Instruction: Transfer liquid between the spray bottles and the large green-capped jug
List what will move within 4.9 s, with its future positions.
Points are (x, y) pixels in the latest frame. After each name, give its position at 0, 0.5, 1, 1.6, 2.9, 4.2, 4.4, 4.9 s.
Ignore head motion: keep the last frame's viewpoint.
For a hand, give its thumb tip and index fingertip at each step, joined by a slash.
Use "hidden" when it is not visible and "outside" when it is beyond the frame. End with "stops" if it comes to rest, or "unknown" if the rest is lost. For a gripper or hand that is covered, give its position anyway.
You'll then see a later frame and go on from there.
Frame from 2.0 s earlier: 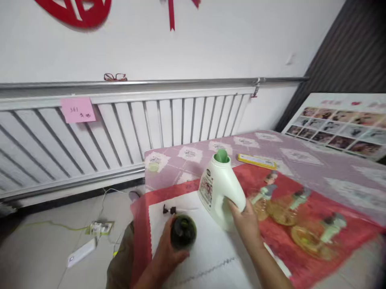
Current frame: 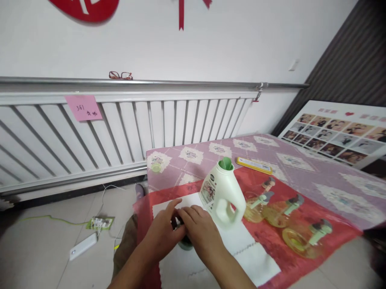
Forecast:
dark green round bottle: (185, 239) (187, 230) stops
black pump head with tube: (177, 218) (225, 204) (196, 214) (193, 223) stops
left hand: (183, 225)/(182, 200) (183, 240)/(176, 213) (190, 240)/(184, 217) stops
right hand: (183, 220)/(176, 213) (214, 205)/(218, 192) (190, 217)/(192, 205) (188, 226)/(187, 215) (189, 229)/(185, 219) (189, 228)/(183, 218) (188, 228)/(183, 221) (186, 230)/(185, 221)

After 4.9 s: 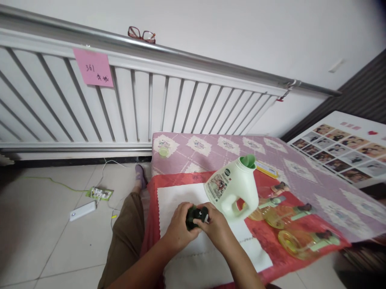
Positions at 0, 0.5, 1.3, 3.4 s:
dark green round bottle: (192, 218) (193, 219) (191, 218) (249, 258)
black pump head with tube: (201, 214) (202, 215) (203, 215) (271, 246)
left hand: (196, 227)/(194, 207) (194, 227)/(194, 207) (194, 226)/(191, 207) (232, 276)/(227, 240)
right hand: (196, 219)/(195, 210) (199, 221)/(198, 203) (195, 221)/(202, 211) (265, 279)/(277, 252)

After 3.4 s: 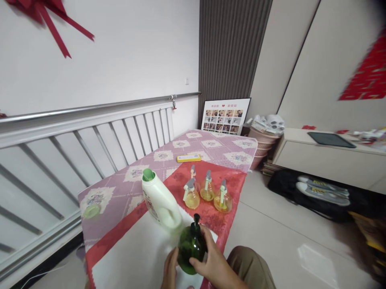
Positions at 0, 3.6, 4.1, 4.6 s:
dark green round bottle: (191, 249) (208, 210) stops
black pump head with tube: (196, 223) (208, 194) stops

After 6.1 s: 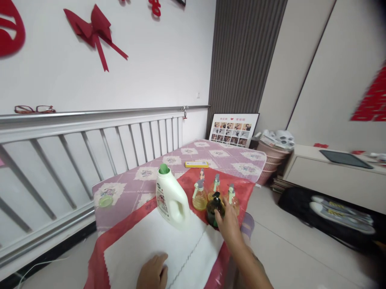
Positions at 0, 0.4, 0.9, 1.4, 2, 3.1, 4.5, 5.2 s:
dark green round bottle: (215, 212) (213, 213) (208, 218) (163, 255) (161, 253) (161, 251) (159, 251) (155, 249)
black pump head with tube: (217, 197) (216, 197) (212, 202) (168, 232) (163, 231) (165, 226) (216, 211) (192, 244)
left hand: (162, 266)/(167, 255) (162, 265)/(166, 255) (163, 264)/(165, 251) (166, 272)/(149, 243) (161, 266)/(146, 240) (160, 266)/(146, 239) (160, 265)/(143, 239) (157, 261)/(140, 238)
right hand: (217, 209)/(221, 197) (214, 204)/(216, 195) (208, 211)/(210, 201) (164, 244)/(163, 229) (160, 240)/(162, 226) (159, 237)/(167, 214) (207, 214)/(210, 206) (196, 245)/(193, 232)

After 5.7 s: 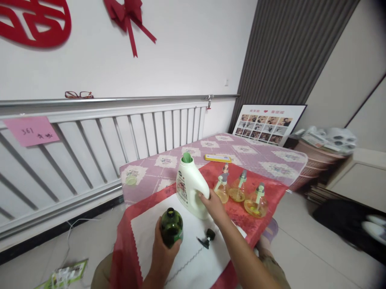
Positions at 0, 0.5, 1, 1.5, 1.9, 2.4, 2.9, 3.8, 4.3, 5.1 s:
large pale green detergent jug: (191, 187) (188, 210) (187, 222) (186, 220) stops
dark green round bottle: (171, 227) (158, 223) (145, 204) (153, 184) (156, 178) (159, 175) (161, 174) (162, 172) stops
left hand: (175, 238)/(160, 217) (161, 229)/(146, 216) (150, 214)/(135, 191) (153, 195)/(147, 166) (151, 188)/(153, 162) (151, 185)/(157, 161) (151, 183)/(160, 160) (152, 179)/(163, 159) (151, 177)/(164, 158) (148, 176)/(167, 158)
right hand: (199, 194)/(200, 191) (190, 214)/(191, 209) (189, 237)/(190, 230) (189, 240)/(188, 228) stops

